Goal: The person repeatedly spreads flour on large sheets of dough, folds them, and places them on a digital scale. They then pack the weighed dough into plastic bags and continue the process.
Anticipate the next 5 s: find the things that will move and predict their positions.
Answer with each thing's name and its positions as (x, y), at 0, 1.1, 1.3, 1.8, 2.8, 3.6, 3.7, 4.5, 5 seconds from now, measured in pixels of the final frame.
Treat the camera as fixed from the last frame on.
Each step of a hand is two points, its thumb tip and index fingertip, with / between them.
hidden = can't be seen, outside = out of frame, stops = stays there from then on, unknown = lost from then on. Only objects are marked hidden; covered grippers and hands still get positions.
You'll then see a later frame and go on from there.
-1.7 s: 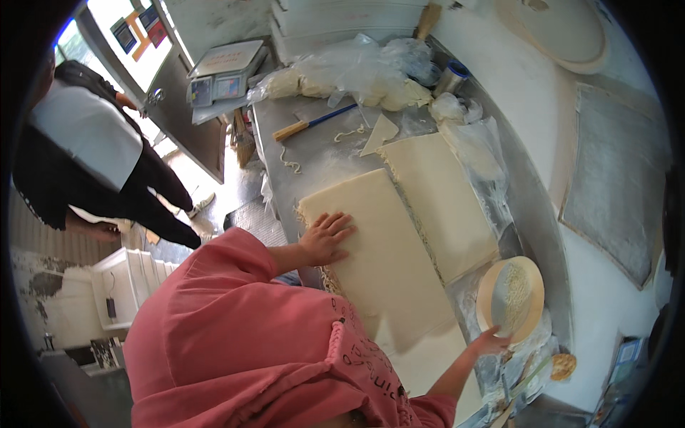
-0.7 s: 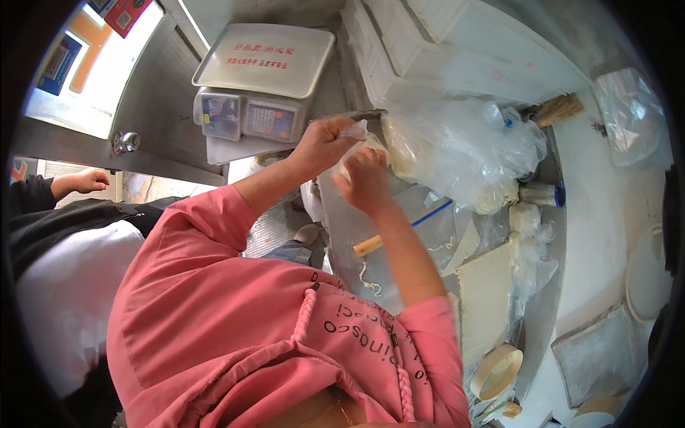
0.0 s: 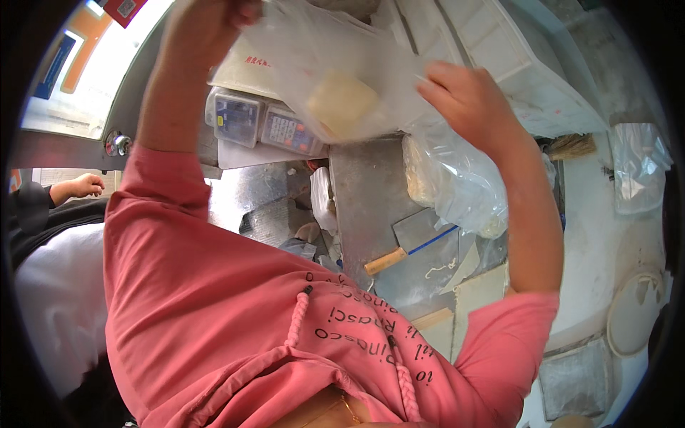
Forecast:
small clear bag of dough wrappers: (340, 96) (270, 60) (270, 60) (270, 60) (270, 60) (270, 60) (270, 60) (263, 64) (259, 64)
large clear bag of dough wrappers: (425, 173) (434, 161) (416, 189) (383, 189) (373, 177) (350, 178) stops
thick stack of square dough wrappers: hidden hidden hidden hidden (369, 167) (240, 29) (231, 24) (264, 63) (272, 61)
left hand: outside (436, 132)/(436, 133) (430, 156)/(426, 159) (375, 146)/(377, 153) (326, 151)/(336, 158) (233, 29)/(241, 19) (231, 29)/(238, 22) (216, 41)/(198, 38) (213, 37)/(215, 40)
right hand: (423, 86)/(435, 93) (421, 185)/(416, 175) (421, 169)/(416, 163) (368, 156)/(378, 138) (372, 166)/(379, 154) (266, 33)/(250, 42) (253, 24)/(249, 27) (251, 52)/(250, 45) (245, 46)/(249, 45)

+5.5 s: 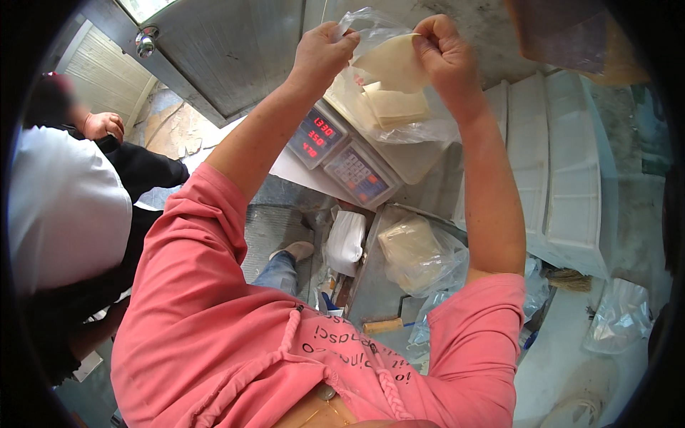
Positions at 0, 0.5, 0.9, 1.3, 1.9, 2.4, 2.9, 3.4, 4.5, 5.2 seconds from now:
large clear bag of dough wrappers: (414, 253) (414, 253) (414, 253) (418, 277) (414, 262) stops
thick stack of square dough wrappers: (394, 86) (396, 97) stops
thin stack of square dough wrappers: hidden hidden hidden hidden hidden (397, 244) (408, 249) (402, 242) (414, 237) (484, 266)
left hand: (360, 37)/(355, 41) (361, 47)/(352, 45) (339, 8)/outside (440, 235)/(448, 201) (400, 246)/(396, 245) (399, 242)/(405, 232) (410, 240)/(403, 246) (405, 238)/(401, 240) (408, 236)/(412, 235) (400, 250)/(396, 243)
right hand: (416, 37)/(417, 41) (420, 74)/(423, 72) (483, 181)/(478, 186) (429, 238)/(424, 237) (393, 251)/(402, 246) (408, 245)/(407, 244) (416, 247)/(414, 238) (407, 239)/(407, 236) (422, 233)/(421, 231) (503, 259)/(495, 249)

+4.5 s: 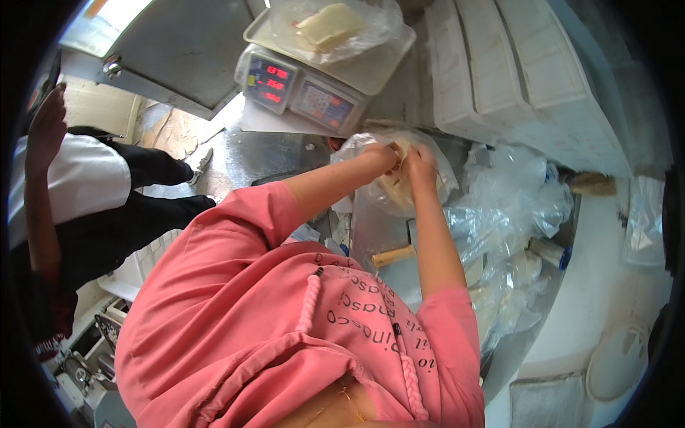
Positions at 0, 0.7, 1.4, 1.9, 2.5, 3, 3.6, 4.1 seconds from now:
small clear bag of dough wrappers: (332, 28) (332, 28) (332, 28) (332, 28) (332, 28) (341, 37) (318, 19) (321, 26)
thin stack of square dough wrappers: (402, 155) (466, 150) (337, 26) (331, 20) (331, 20) hidden hidden hidden
left hand: (394, 153)/(399, 153) (393, 172)/(389, 167) (334, 153)/(338, 149) (360, 170)/(363, 166) (323, 35)/(324, 26) (333, 32)/(322, 22) outside outside
right hand: (409, 148)/(409, 148) (485, 137)/(473, 129) (348, 10)/(350, 4) (401, 170)/(405, 171) (355, 24)/(355, 22) (342, 17)/(357, 21) (400, 22)/(386, 20) (374, 9)/(370, 2)

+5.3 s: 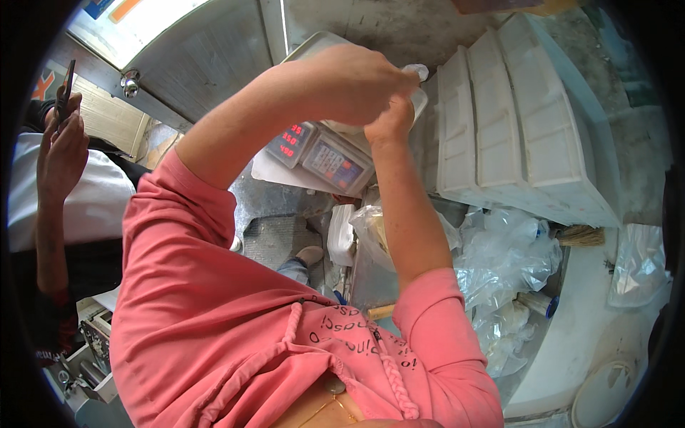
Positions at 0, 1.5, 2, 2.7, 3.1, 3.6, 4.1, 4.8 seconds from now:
small clear bag of dough wrappers: (407, 86) (345, 96) (348, 86) (373, 158) stops
left hand: (384, 95)/(397, 84) (317, 42)/(315, 39) (341, 68)/(345, 74) (378, 321)/(396, 315) (362, 345)/(378, 335) (414, 372)/(433, 365) (393, 395)/(415, 393) (397, 401)/(416, 400)
right hand: (381, 77)/(376, 72) (396, 105)/(389, 95) (383, 75)/(361, 73) (468, 407)/(470, 400) outside (424, 407)/(424, 407) (426, 405)/(427, 405) outside

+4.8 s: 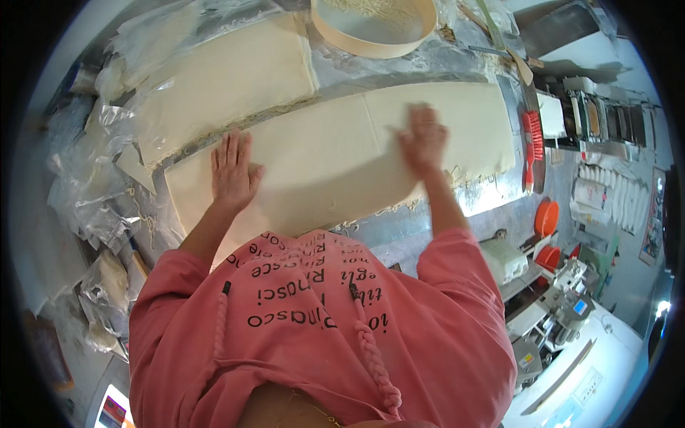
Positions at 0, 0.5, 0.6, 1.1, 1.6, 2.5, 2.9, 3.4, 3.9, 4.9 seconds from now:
round wooden flour sieve: (374, 16) (374, 16) (374, 16) (374, 16) (394, 5) (228, 178) (202, 211) (418, 138) (501, 168) (369, 10)
left hand: (260, 166)/(248, 135) (329, 188)/(323, 153) (345, 181)/(340, 147) (338, 206)/(334, 191) (328, 204)/(323, 201) (231, 202)/(208, 184) (148, 222)/(159, 194) (241, 122)/(243, 108) (457, 131)/(444, 111) (380, 180)/(375, 149)
right hand: (401, 135)/(414, 113) (463, 115)/(478, 107) (437, 78)/(446, 67) (360, 26)/(367, 11) (419, 23)/(406, 23) (330, 133)/(326, 133) (284, 158)/(290, 146) (469, 167)/(457, 161) (521, 193)/(513, 186) (433, 98)/(444, 78)

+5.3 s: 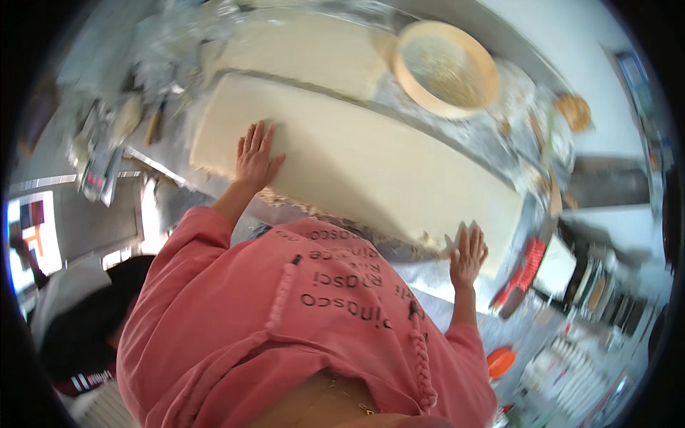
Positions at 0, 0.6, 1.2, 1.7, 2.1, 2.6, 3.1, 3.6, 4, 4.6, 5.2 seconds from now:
large rectangular dough sheet: (305, 48) (305, 48) (305, 48) (289, 43) (284, 38) (264, 36) (216, 46) (241, 133) (235, 144) (241, 141) (231, 138)
left hand: (279, 155)/(269, 126) (257, 133)/(248, 106) unknown
right hand: (454, 247)/(466, 229) (433, 100)/(446, 94) (411, 93)/(415, 96) (393, 87)/(403, 89) (382, 84)/(392, 87) (362, 51)/(369, 55) (392, 64)/(405, 63) (394, 183)/(393, 190) (391, 183)/(390, 190) (209, 154)/(213, 148) (208, 145)/(213, 143)

